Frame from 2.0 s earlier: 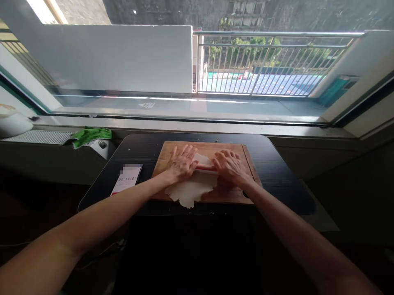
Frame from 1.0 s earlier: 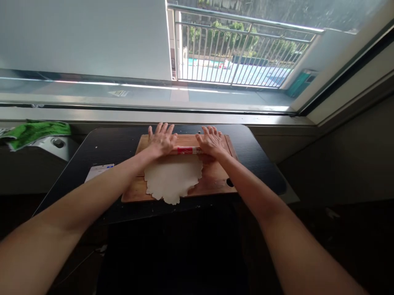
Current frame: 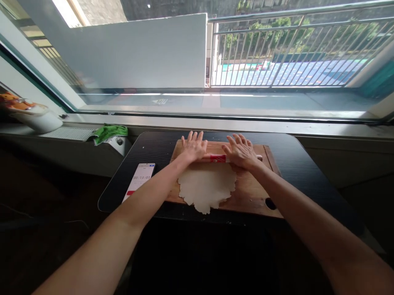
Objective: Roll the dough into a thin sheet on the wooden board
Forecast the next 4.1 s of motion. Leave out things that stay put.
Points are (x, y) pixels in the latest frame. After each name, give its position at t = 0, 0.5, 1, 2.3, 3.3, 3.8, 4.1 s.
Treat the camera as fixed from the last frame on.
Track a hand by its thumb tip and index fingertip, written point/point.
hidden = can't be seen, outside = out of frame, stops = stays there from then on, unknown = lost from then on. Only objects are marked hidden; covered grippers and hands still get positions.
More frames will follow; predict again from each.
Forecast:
wooden rolling pin with red label: (222, 158) (222, 162) (222, 167) (240, 173) (237, 166) (238, 175) hidden
left hand: (206, 143)/(202, 134) (206, 146)/(202, 138) (208, 152)/(205, 143) (186, 173)/(187, 166) stops
right hand: (223, 147)/(227, 138) (221, 153)/(226, 145) (220, 156)/(222, 147) (206, 154)/(208, 150) (205, 147)/(210, 139) (201, 152)/(205, 144) unknown

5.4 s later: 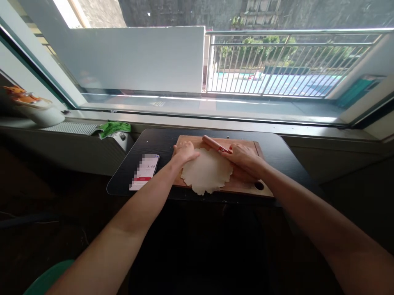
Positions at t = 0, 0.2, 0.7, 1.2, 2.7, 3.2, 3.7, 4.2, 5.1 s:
wooden rolling pin with red label: (229, 153) (238, 154) (230, 159) (229, 156) (229, 152) (228, 153) (228, 160) (224, 151) (223, 157)
left hand: (196, 154)/(192, 152) (200, 155)/(198, 154) (187, 159)/(184, 149) (183, 161)/(180, 149) stops
right hand: (221, 151)/(227, 151) (233, 158)/(239, 159) (231, 161)/(233, 157) (198, 143)/(203, 139) (197, 137)/(202, 130) (195, 138)/(199, 132) (190, 141)/(194, 135) (192, 135)/(198, 129) (187, 141)/(191, 134)

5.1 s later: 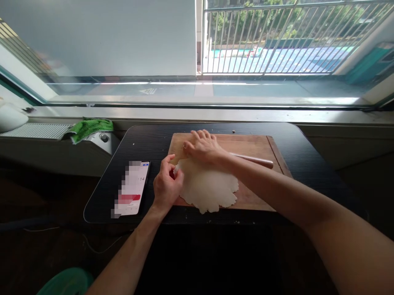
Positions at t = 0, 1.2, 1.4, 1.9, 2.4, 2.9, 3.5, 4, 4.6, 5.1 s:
wooden rolling pin with red label: (230, 157) (232, 149) (239, 151) (257, 153) (254, 154) (251, 154) (253, 153) (246, 165) (245, 169) (240, 154)
pale dough sheet: (206, 183) (207, 176) (206, 174) (209, 177) (207, 180) (204, 176) (201, 171) (212, 174) (215, 181) (216, 173)
left hand: (179, 168)/(174, 155) (178, 166)/(171, 151) (187, 165)/(179, 147) (187, 172)/(178, 155) (219, 165)/(226, 160) unknown
right hand: (183, 140)/(188, 129) (212, 119)/(215, 124) (236, 154)/(241, 153) (258, 162)/(260, 161) (257, 167)/(260, 165) (257, 166)/(257, 161) (266, 170)/(265, 165) (224, 144)/(225, 141) (200, 143)/(203, 136) (203, 137)/(209, 130)

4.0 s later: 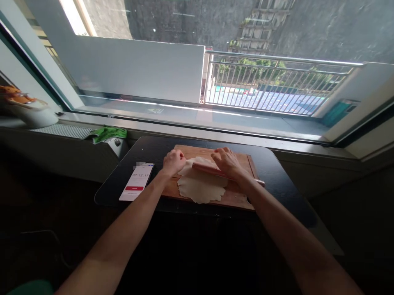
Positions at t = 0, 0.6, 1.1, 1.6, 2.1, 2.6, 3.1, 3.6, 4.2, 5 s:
wooden rolling pin with red label: (228, 175) (228, 178) (225, 167) (222, 171) (215, 179) (220, 172) (226, 171) stops
left hand: (182, 161)/(183, 162) (184, 172)/(185, 170) (180, 175)/(183, 173) (179, 175)/(183, 174) (180, 175)/(182, 175) (179, 175)/(182, 173) (179, 175)/(182, 174) (180, 175)/(182, 174) stops
right hand: (212, 156)/(214, 155) (195, 155)/(198, 150) (198, 150)/(203, 146) (191, 152)/(195, 149) (185, 152)/(189, 151) (202, 161)/(205, 160) (193, 152)/(194, 151) (187, 157)/(192, 149) (189, 152)/(194, 146) (190, 149)/(194, 144)

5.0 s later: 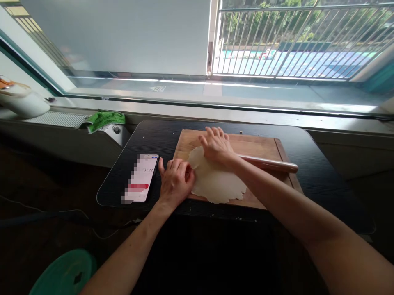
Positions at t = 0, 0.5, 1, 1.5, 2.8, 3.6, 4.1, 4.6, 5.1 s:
wooden rolling pin with red label: (251, 161) (252, 167) (251, 155) (249, 155) (251, 144) (259, 153) (256, 150) (252, 160) (254, 160)
pale dough sheet: (217, 175) (215, 176) (218, 172) (217, 173) (217, 171) (215, 169) (213, 164) (217, 170) (216, 171)
left hand: (192, 168)/(190, 168) (191, 169)/(190, 168) (190, 168)/(191, 168) (190, 168)/(191, 169) (190, 157)/(190, 154) (213, 158)/(209, 153) (199, 155)/(197, 150) (197, 174)/(191, 153) (193, 169)/(195, 166)
right hand: (201, 134)/(205, 126) (194, 142)/(199, 131) (201, 132)/(206, 124) (202, 132)/(210, 123) (220, 124)/(222, 123) (257, 161)/(261, 155) (256, 160)/(260, 155) (257, 165)/(251, 157) (207, 139)/(209, 128)

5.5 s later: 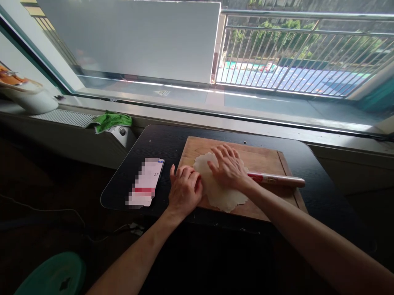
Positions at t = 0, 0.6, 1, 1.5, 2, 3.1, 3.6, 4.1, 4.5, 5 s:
wooden rolling pin with red label: (259, 178) (255, 174) (253, 173) (249, 178) (249, 164) (248, 161) (245, 162) (244, 174) (243, 173) (244, 163)
left hand: (198, 179)/(201, 180) (199, 180)/(201, 180) (199, 179)/(201, 181) (199, 180)/(201, 182) (199, 179)/(201, 181) (198, 180)/(200, 183) (198, 180)/(200, 184) (198, 180)/(200, 183) (193, 178)/(196, 178) (189, 175)/(191, 177)
right hand: (210, 156)/(211, 144) (204, 150)/(207, 139) (204, 148)/(206, 141) (199, 151)/(200, 142) (199, 150)/(199, 141) (199, 147)/(201, 137) (201, 147)/(201, 139) (198, 153)/(198, 146) (199, 150)/(199, 143) (202, 143)/(205, 135)

